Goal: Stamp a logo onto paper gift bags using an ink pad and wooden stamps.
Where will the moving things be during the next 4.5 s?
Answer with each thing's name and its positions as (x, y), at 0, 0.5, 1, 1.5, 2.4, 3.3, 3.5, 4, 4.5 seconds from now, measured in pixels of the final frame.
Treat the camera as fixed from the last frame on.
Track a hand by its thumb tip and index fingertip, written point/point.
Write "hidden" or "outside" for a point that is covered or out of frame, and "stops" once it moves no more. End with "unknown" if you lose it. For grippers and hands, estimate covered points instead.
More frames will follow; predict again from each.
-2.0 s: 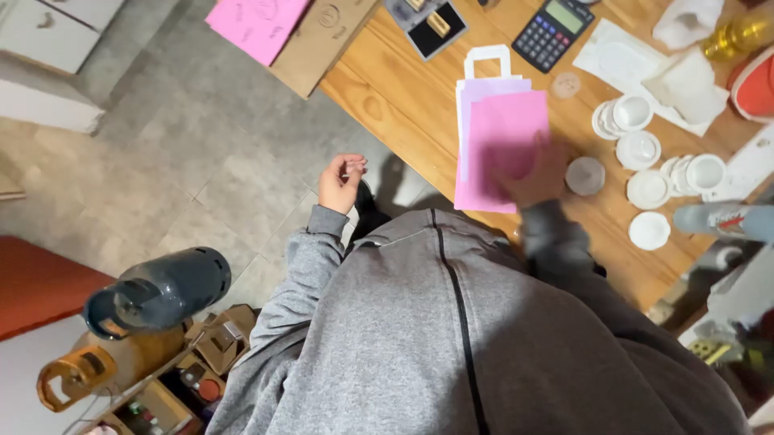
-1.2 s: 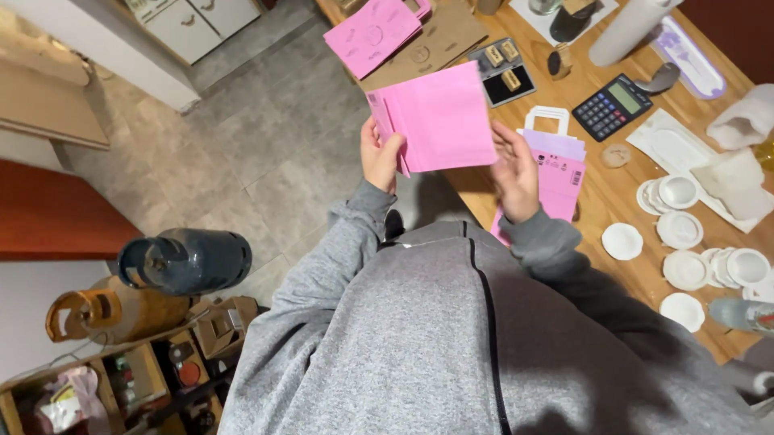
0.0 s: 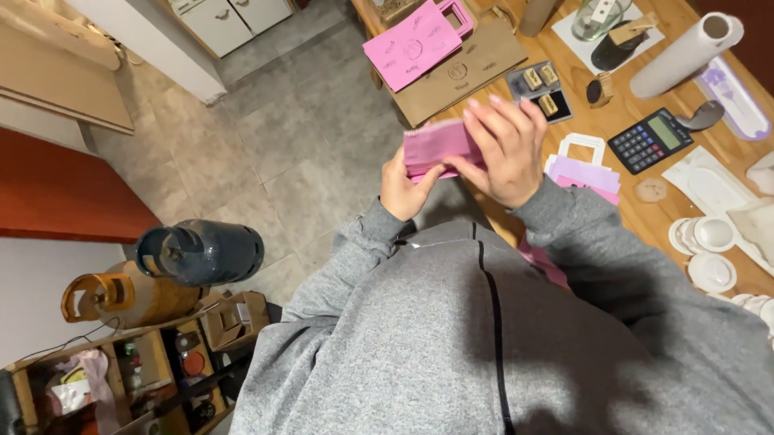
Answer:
pink paper gift bag: (440, 147) (432, 141) (456, 130) (505, 159) (486, 120) (470, 150) (470, 159) (467, 140) (472, 150)
left hand: (447, 169)/(430, 145) (448, 152)/(424, 105) (455, 144)/(439, 91) (494, 149)/(489, 105) (461, 134)/(446, 77) (463, 149)/(463, 132) (466, 151)/(467, 134) (445, 147)/(448, 139) (461, 137)/(462, 133)
right hand: (442, 153)/(459, 112) (447, 139)/(456, 122) (468, 151)/(484, 134) (516, 161)/(527, 132) (490, 139)/(490, 123) (480, 178)/(486, 128) (463, 200)/(473, 147) (477, 162)/(508, 141) (489, 67)/(490, 55)

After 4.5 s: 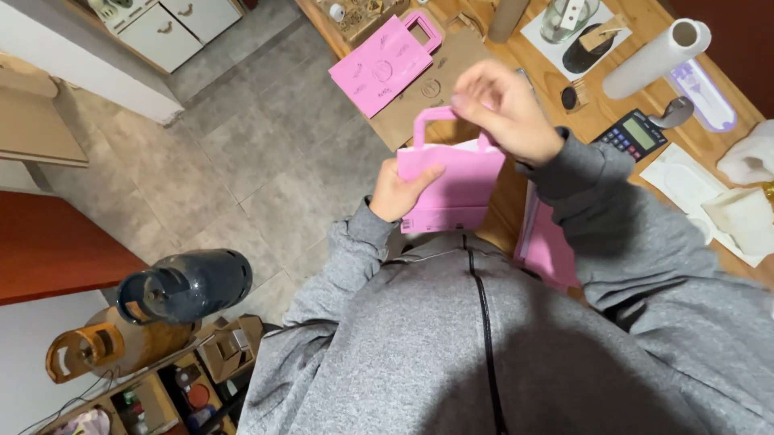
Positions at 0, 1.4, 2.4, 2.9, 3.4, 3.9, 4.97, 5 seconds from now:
pink paper gift bag: (450, 185) (442, 156) (467, 183) (468, 180) (467, 179) (481, 152) (475, 157) (476, 158)
large round-faced wooden stamp: (573, 97) (573, 97) (573, 97) (581, 99) (530, 113) (532, 119) (486, 158) (486, 159)
small wooden stamp: (527, 117) (527, 117) (505, 96) (508, 83) stops
left hand: (437, 170)/(437, 165) (418, 178)/(416, 171) (448, 195)/(443, 199) (447, 192)/(443, 197) (448, 189)/(443, 196) (480, 179)/(473, 139) (477, 187)/(468, 129) (477, 189)/(468, 129)
right hand: (457, 106)/(458, 94) (474, 165)/(476, 167) (503, 113)/(507, 105) (576, 105)/(587, 99) (520, 123)/(537, 117) (522, 135)/(533, 114) (477, 165)/(489, 153) (474, 168)/(487, 154)

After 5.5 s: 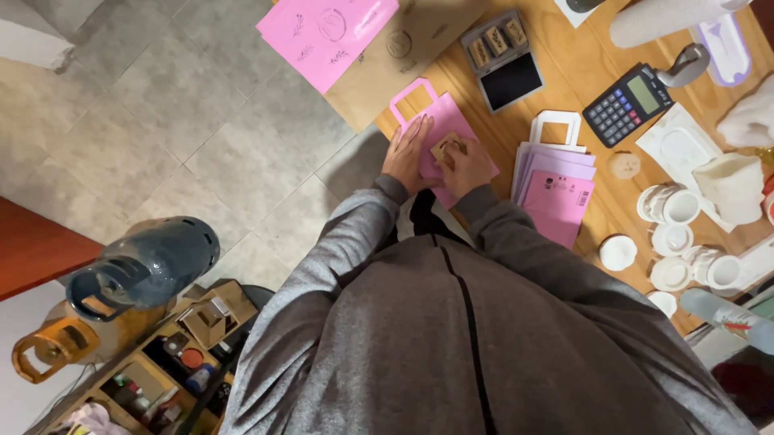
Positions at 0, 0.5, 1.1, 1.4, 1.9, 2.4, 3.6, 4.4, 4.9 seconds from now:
large round-faced wooden stamp: (447, 150) (468, 126) (557, 50) (560, 51) stops
small wooden stamp: (515, 33) (515, 33) (515, 33) (507, 28) (517, 67) (514, 85) (512, 82) (481, 162) (516, 62)
left hand: (441, 186)/(428, 116) (444, 188)/(428, 119) (440, 185)/(426, 116) (441, 185)/(426, 117) (429, 185)/(425, 119) (427, 194)/(419, 115) (429, 190)/(424, 117) (455, 176)/(428, 113) (447, 183)/(421, 121)
right hand: (438, 164)/(445, 147) (457, 144)/(464, 135) (567, 42)/(572, 49) (510, 40)/(514, 25) (517, 76)/(521, 66) (515, 91)/(516, 89) (513, 76)/(515, 91) (476, 168)/(476, 162) (519, 67)/(522, 58)

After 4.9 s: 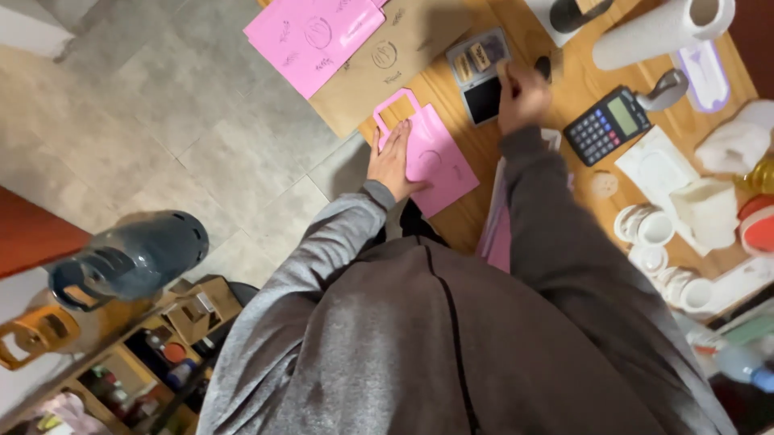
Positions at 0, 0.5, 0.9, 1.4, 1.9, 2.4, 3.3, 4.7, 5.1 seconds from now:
small wooden stamp: (463, 68) (463, 68) (463, 68) (463, 68) (463, 68) (463, 68) (463, 68) (470, 68) (496, 91)
small wooden stamp: (480, 57) (484, 51) (479, 57) (496, 92) (475, 114) (433, 125) (481, 120) (484, 54) (484, 54)
small wooden stamp: (503, 71) (501, 48) stops
left hand: (430, 186)/(406, 123) (427, 187)/(412, 120) (428, 187)/(411, 119) (431, 196)/(410, 122) (427, 204)/(409, 127) (422, 198)/(406, 122) (417, 206)/(411, 124) stops
right hand: (506, 77)/(509, 68) (481, 61)/(486, 53) (478, 64)/(485, 63) (494, 99)/(496, 94) (478, 124)/(480, 126) (428, 123)/(439, 138) (481, 133)/(481, 133) (463, 72)/(474, 67) (496, 92)/(498, 94)

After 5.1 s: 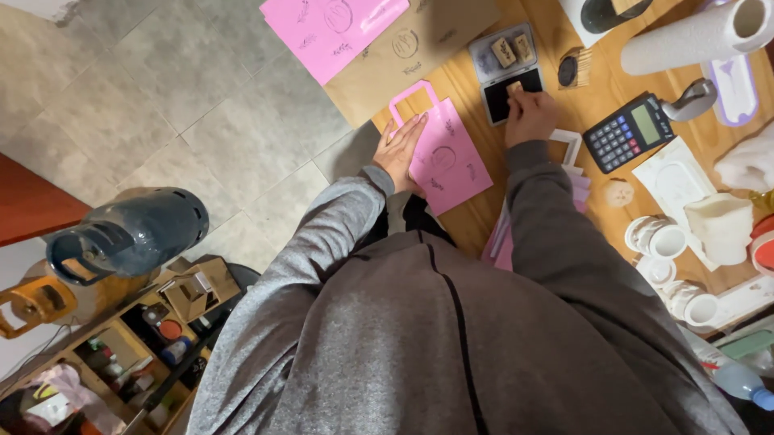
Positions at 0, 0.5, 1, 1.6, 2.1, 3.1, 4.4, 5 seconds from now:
pink paper gift bag: (444, 158) (436, 161) (433, 163) (450, 160) (455, 156) (433, 166) (283, 341) (409, 95)
small wooden stamp: (515, 92) (443, 132) (440, 131) (521, 90) (468, 181) (487, 112) stops
left hand: (423, 202)/(424, 118) (425, 192)/(422, 113) (420, 190)/(419, 114) (422, 193)/(422, 110) (427, 190)/(428, 110) (412, 181)/(403, 186) (233, 212)/(217, 194) (253, 155)/(254, 143)
right hand: (515, 93)/(517, 95) (441, 139)/(447, 132) (442, 136)/(446, 131) (519, 99)/(516, 83) (461, 183)/(465, 180) (477, 126)/(483, 132) (386, 183)/(380, 173) (444, 68)/(444, 62)

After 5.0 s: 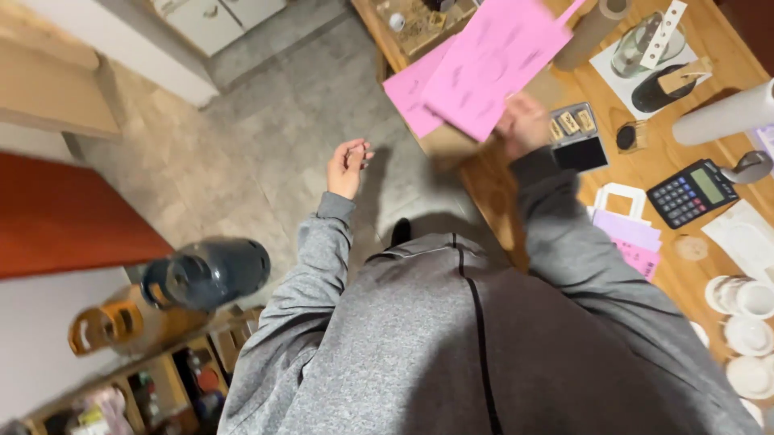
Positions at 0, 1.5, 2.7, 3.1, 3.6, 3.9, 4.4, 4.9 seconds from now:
pink paper gift bag: (496, 63) (455, 21) stops
pink paper gift bag: (631, 261) (557, 233) (532, 187) (500, 138) (479, 158) (502, 156) (492, 171) (476, 162)
left hand: (358, 148)/(361, 142) (450, 181)/(456, 174) (504, 191)/(513, 160) (463, 150)/(460, 144) (462, 148)/(453, 137) (464, 152)/(458, 143) (464, 167)/(458, 164) (455, 159)/(446, 154)
right hand: (508, 100)/(509, 95) (551, 233)/(567, 184) (554, 160)/(545, 155) (553, 120)/(566, 80) (499, 170)/(511, 173) (509, 156)/(527, 171) (497, 188)/(502, 176) (487, 176)/(509, 167)

